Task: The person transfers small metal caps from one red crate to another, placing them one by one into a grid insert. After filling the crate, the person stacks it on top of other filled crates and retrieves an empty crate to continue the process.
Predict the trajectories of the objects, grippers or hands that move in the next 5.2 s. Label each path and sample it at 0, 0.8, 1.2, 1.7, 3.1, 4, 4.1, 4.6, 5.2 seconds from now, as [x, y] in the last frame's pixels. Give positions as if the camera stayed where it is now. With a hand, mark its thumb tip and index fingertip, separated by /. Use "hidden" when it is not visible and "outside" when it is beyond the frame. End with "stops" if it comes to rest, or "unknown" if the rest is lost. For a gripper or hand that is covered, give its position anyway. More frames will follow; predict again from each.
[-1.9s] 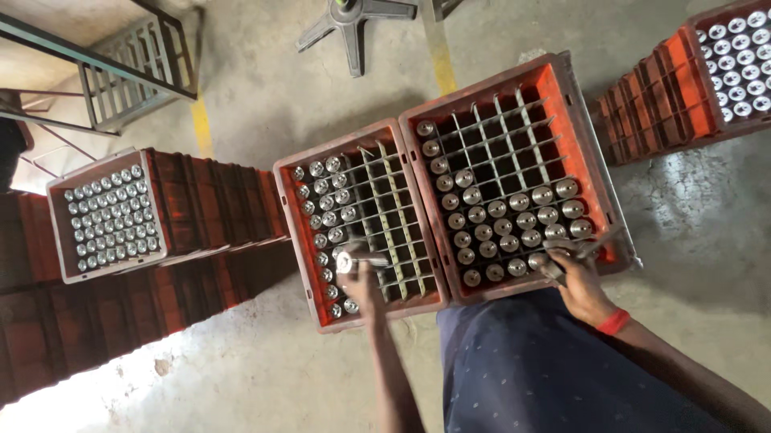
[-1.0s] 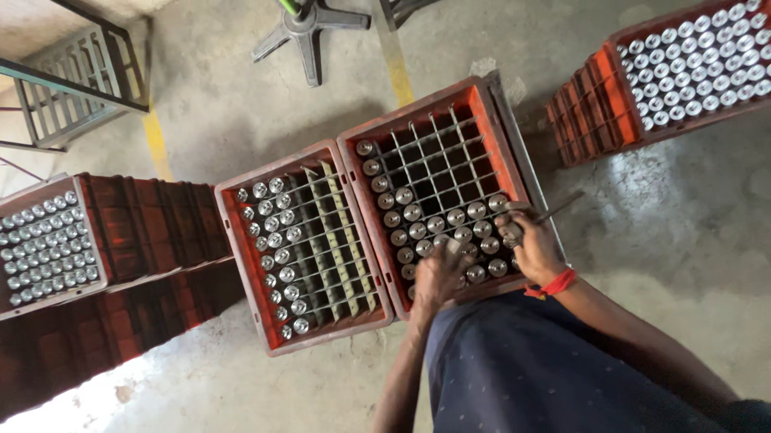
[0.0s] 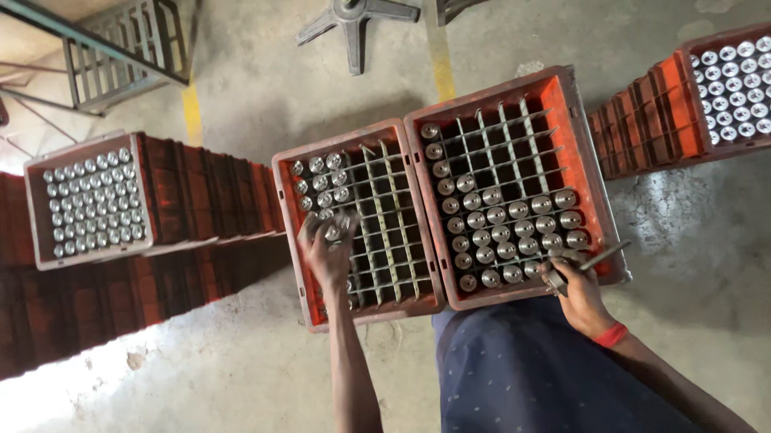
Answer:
metal gauge tool with rod handle: [581, 266] [536, 246] [589, 222] [598, 261] [592, 232] [605, 265] [603, 269] [539, 237] [587, 219]
shiny cylindrical metal cap: [339, 226] [522, 278] [503, 200] [512, 191] stops
shiny cylindrical metal cap: [341, 194] [341, 194] [341, 194] [340, 197] [522, 237] [535, 186] stops
shiny cylindrical metal cap: [339, 177] [339, 177] [339, 177] [339, 177] [339, 177] [337, 180] [333, 184] [487, 268] [520, 232]
left hand: [355, 221]/[337, 217] [524, 296]/[516, 281] [486, 218]/[483, 191] [344, 196]/[324, 189] [517, 254]/[496, 232] [349, 179]/[335, 176] [345, 182]/[333, 179] [498, 275]/[492, 265] [519, 245]/[502, 224]
right hand: [556, 261]/[556, 253] [505, 254]/[500, 250] [566, 212]/[563, 209] [575, 249]/[573, 244] [570, 217]/[567, 211] [585, 253]/[582, 248] [582, 260]/[578, 254] [511, 236]/[507, 231] [566, 206]/[561, 199]

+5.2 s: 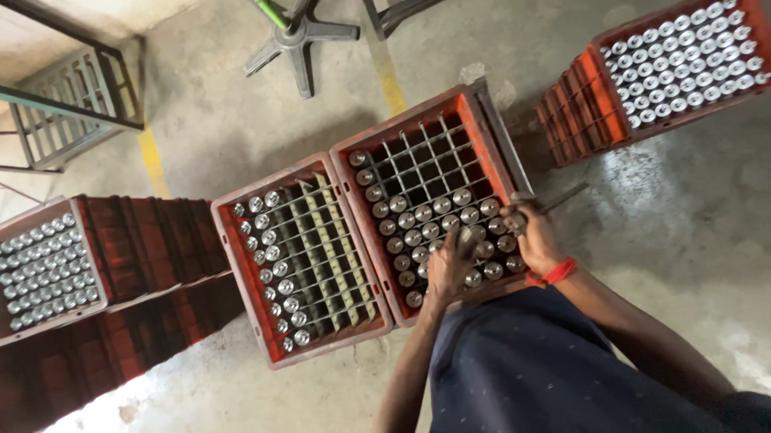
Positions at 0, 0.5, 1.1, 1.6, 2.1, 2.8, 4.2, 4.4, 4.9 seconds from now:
metal gauge tool with rod handle: [537, 212] [565, 239] [558, 273] [488, 248] [494, 240] [562, 241] [500, 246] [534, 214] [543, 238]
shiny cylindrical metal cap: [466, 238] [480, 191] stops
shiny cylindrical metal cap: [272, 198] [272, 198] [267, 211] [425, 283] [460, 284] [415, 198] stops
shiny cylindrical metal cap: [299, 319] [299, 319] [299, 319] [299, 319] [299, 319] [299, 319] [477, 284] [453, 246] [431, 191]
left hand: [478, 246]/[460, 227] [396, 215]/[388, 205] [291, 197]/[271, 192] [444, 277]/[438, 268] [477, 291]/[468, 269] [394, 271]/[386, 263] [498, 294]/[486, 279] [473, 249]/[451, 234] [418, 244]/[413, 237]
right hand: [516, 202]/[512, 196] [550, 227]/[544, 224] [537, 267]/[535, 257] [464, 251]/[458, 248] [473, 239]/[466, 233] [562, 217]/[550, 223] [475, 251]/[469, 248] [513, 205]/[509, 202] [540, 217]/[530, 226]

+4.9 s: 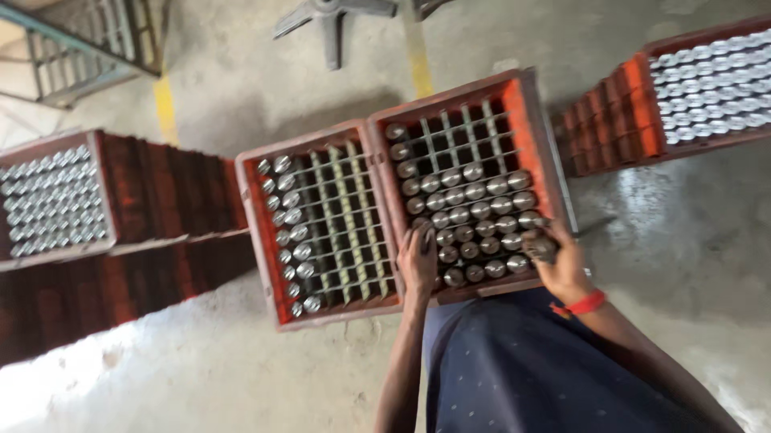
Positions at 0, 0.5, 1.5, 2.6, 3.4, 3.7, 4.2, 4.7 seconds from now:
metal gauge tool with rod handle: [557, 242] [520, 245] [515, 251] [560, 244] [500, 240] [515, 258] [587, 222] [589, 252]
shiny cylindrical metal cap: [312, 304] [318, 299] [494, 283] [491, 168] stops
shiny cylindrical metal cap: [294, 291] [294, 291] [294, 291] [300, 288] [441, 275] [491, 284] [499, 180] [514, 162]
left hand: [431, 231]/[426, 224] [334, 297]/[315, 298] [500, 308]/[499, 289] [313, 287]/[291, 278] [448, 272]/[447, 263] [497, 303]/[493, 289] [492, 196]/[483, 165] [369, 271]/[359, 258]
right hand: [557, 221]/[546, 229] [503, 237]/[495, 248] [487, 254]/[478, 246] [539, 234]/[534, 232] [477, 244]/[471, 238] [487, 251]/[480, 245] [568, 208]/[566, 203] [589, 229]/[574, 235]

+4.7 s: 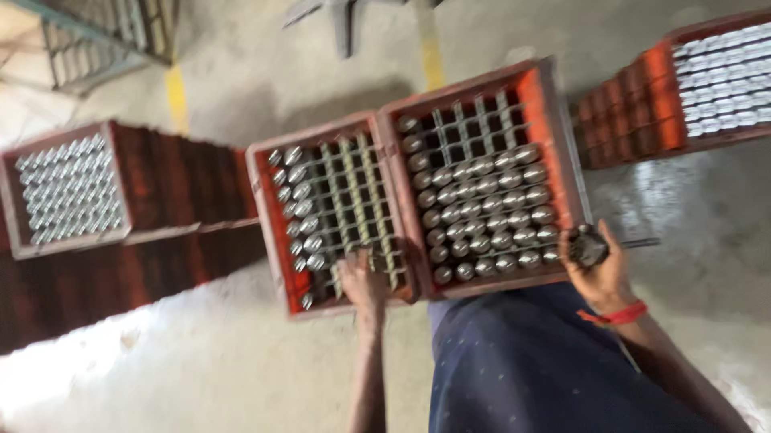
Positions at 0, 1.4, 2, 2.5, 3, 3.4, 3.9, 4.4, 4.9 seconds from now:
metal gauge tool with rod handle: [602, 247] [543, 240] [534, 258] [601, 207] [592, 236] [544, 238] [509, 228] [554, 217] [578, 239]
shiny cylindrical metal cap: [307, 301] [472, 273] [506, 294] [442, 187] [438, 159] stops
shiny cylindrical metal cap: [317, 261] [317, 261] [317, 261] [317, 261] [317, 261] [318, 265] [467, 264] [486, 236] [459, 154]
left hand: [378, 262]/[369, 249] [496, 269]/[481, 268] [507, 314]/[505, 291] [441, 192]/[423, 167] [380, 235]/[375, 223] [336, 265]/[317, 262] [475, 267]/[468, 260] [484, 244]/[477, 228] [422, 205]/[420, 193]
right hand: [604, 223]/[587, 229] [522, 231]/[510, 231] [502, 260]/[495, 257] [581, 193]/[576, 187] [591, 212]/[576, 219] [528, 229]/[516, 237] [485, 227]/[481, 222] [536, 204]/[532, 199] [585, 214]/[570, 217]

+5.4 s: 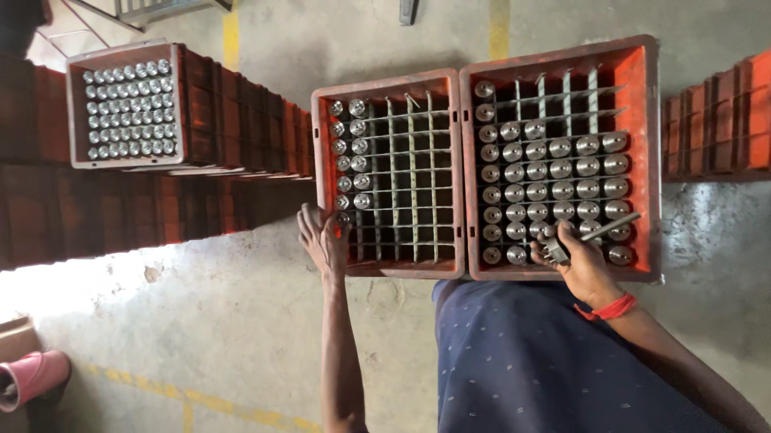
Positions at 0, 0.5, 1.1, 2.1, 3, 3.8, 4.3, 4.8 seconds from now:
metal gauge tool with rod handle: [582, 239] [573, 245] [594, 247] [585, 264] [556, 219] [642, 215] [649, 241] [583, 245]
shiny cylindrical metal cap: [342, 220] [412, 215] [595, 267] [560, 128] stops
shiny cylindrical metal cap: [361, 201] [361, 201] [361, 201] [365, 207] [493, 240] [572, 136] [585, 124] [585, 124]
shiny cylindrical metal cap: [343, 202] [343, 202] [343, 202] [343, 202] [343, 202] [343, 202] [343, 202] [329, 227]
left hand: [351, 226]/[335, 210] [429, 213]/[417, 219] [574, 291]/[565, 273] [384, 218]/[376, 206] [501, 247]/[490, 236] [544, 153]/[549, 122] [375, 207]/[359, 197] [348, 227]/[325, 218]
right hand: [565, 226]/[553, 234] [553, 238]/[547, 233] [565, 241]/[559, 234] [591, 238]/[574, 241] [528, 219]/[523, 209] [625, 194]/[620, 190] [650, 213]/[629, 220] [563, 230]/[554, 232]

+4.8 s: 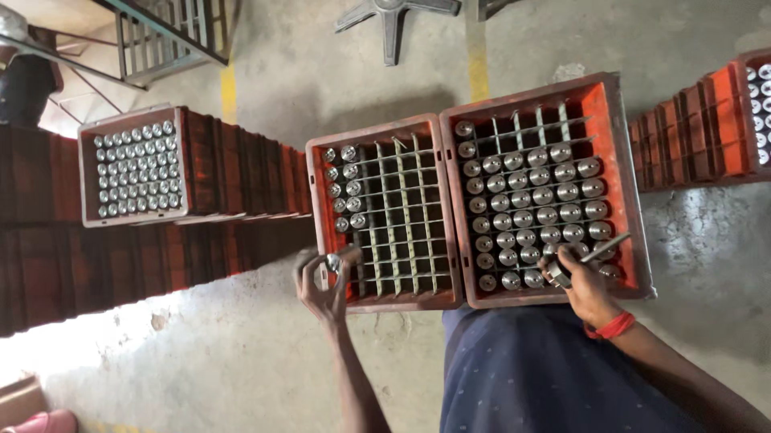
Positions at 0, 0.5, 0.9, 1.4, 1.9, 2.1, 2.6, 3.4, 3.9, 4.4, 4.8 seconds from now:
metal gauge tool with rod handle: [581, 261] [541, 248] [614, 234] [642, 260] [588, 256] [594, 265] [556, 249] [600, 252] [588, 259] [553, 251] [561, 251]
shiny cylindrical metal cap: [330, 266] [521, 276] [543, 231] [585, 147] stops
shiny cylindrical metal cap: [358, 220] [358, 220] [358, 220] [358, 220] [357, 224] [353, 249] [535, 275] [488, 146] stops
shiny cylindrical metal cap: [341, 224] [341, 224] [341, 224] [341, 224] [341, 224] [341, 224] [341, 224] [341, 224] [341, 224] [434, 243] [531, 277]
left hand: [349, 261]/[327, 255] [521, 287]/[512, 270] [536, 246]/[524, 221] [493, 208]/[490, 198] [370, 224]/[352, 222] [369, 246]/[355, 240] [535, 291]/[527, 277] [463, 171]/[463, 150] [354, 226]/[337, 222] [455, 244]/[445, 255] [530, 291]/[522, 276]
right hand: [559, 247]/[550, 250] [514, 244]/[512, 242] [595, 219]/[593, 214] [648, 242]/[623, 239] [571, 244]/[559, 251] [570, 254]/[562, 253] [528, 243]/[526, 237] [586, 236]/[585, 233] [575, 243]/[563, 254] [526, 248]/[521, 242] [533, 242]/[530, 239]

